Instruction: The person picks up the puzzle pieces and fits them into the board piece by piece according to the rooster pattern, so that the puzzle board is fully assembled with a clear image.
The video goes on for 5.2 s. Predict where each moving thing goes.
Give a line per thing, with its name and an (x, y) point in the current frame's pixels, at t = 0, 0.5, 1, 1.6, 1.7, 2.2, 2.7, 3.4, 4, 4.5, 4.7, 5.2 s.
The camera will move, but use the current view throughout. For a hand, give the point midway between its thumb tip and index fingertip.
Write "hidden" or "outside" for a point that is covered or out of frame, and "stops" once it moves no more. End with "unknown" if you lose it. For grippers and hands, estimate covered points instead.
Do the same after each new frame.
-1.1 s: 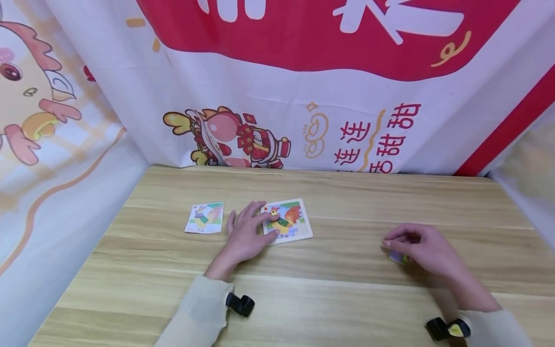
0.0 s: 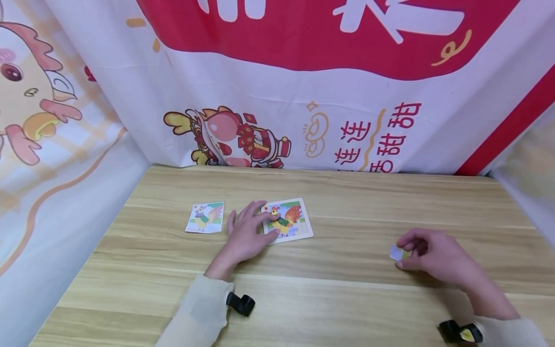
small purple and green puzzle piece: (400, 254) (399, 255) (399, 254) (396, 252) (394, 250) (389, 245) (370, 239) (341, 234) (313, 228) (299, 226) stops
right hand: (391, 254) (393, 257) (392, 255) (388, 250) (386, 249) (382, 243) (365, 235) (336, 230) (309, 223) (293, 220) stops

